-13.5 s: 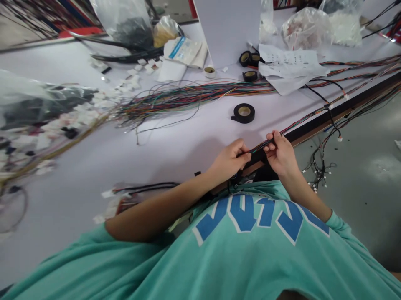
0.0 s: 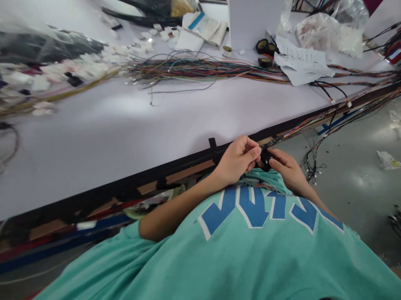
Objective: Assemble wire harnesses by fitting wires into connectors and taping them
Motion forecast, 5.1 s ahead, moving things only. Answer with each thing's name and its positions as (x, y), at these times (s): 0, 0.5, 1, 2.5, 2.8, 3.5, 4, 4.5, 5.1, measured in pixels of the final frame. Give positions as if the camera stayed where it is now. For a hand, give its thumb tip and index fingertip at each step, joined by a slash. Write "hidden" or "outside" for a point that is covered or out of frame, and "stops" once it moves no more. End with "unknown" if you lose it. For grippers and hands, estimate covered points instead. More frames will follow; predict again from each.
multicolored wire harness: (266, 147) (266, 145) (268, 146) (261, 146) (269, 139) (258, 142) (259, 143) (248, 150) (254, 135)
large black tape roll: (266, 160) (252, 135) (255, 135) (241, 135) (253, 139) (253, 159) (236, 131) (254, 134) (249, 159)
left hand: (260, 150)/(257, 150) (266, 151)/(257, 155) (262, 156)/(255, 157) (259, 158)/(253, 158) (256, 155)/(252, 148) (256, 148)/(252, 140) (252, 153)/(251, 147) (252, 151)/(246, 146) (249, 147)/(249, 135)
right hand: (267, 162)/(263, 153) (257, 151)/(259, 147) (286, 144)/(283, 132) (253, 147)/(249, 147) (270, 150)/(271, 125) (251, 149)/(246, 145) (250, 149)/(244, 139) (256, 150)/(255, 118) (245, 144)/(240, 144)

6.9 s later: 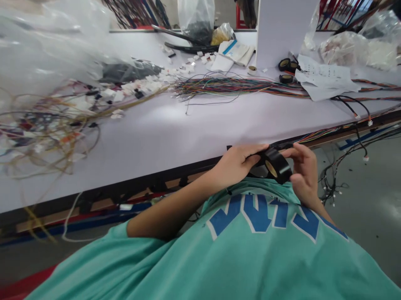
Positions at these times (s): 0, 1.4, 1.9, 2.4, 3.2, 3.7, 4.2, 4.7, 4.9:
multicolored wire harness: (271, 148) (280, 161) (283, 166) (287, 165) (282, 155) (273, 116) (261, 113) (265, 121) (274, 129)
large black tape roll: (276, 165) (271, 144) (283, 187) (285, 184) (268, 171) (266, 139) (259, 145) (270, 132) (276, 130)
left hand: (259, 157)/(271, 151) (273, 167)/(272, 166) (270, 172)/(277, 172) (278, 171)/(277, 172) (277, 154)/(275, 161) (266, 119)/(260, 119) (256, 115)/(249, 117) (262, 128)/(256, 132) (271, 142)/(264, 143)
right hand: (286, 170)/(290, 147) (285, 161)/(275, 149) (289, 163)/(281, 163) (289, 165)/(284, 164) (274, 163)/(265, 146) (258, 133)/(253, 124) (251, 140)/(249, 144) (264, 140)/(266, 124) (272, 135)/(271, 122)

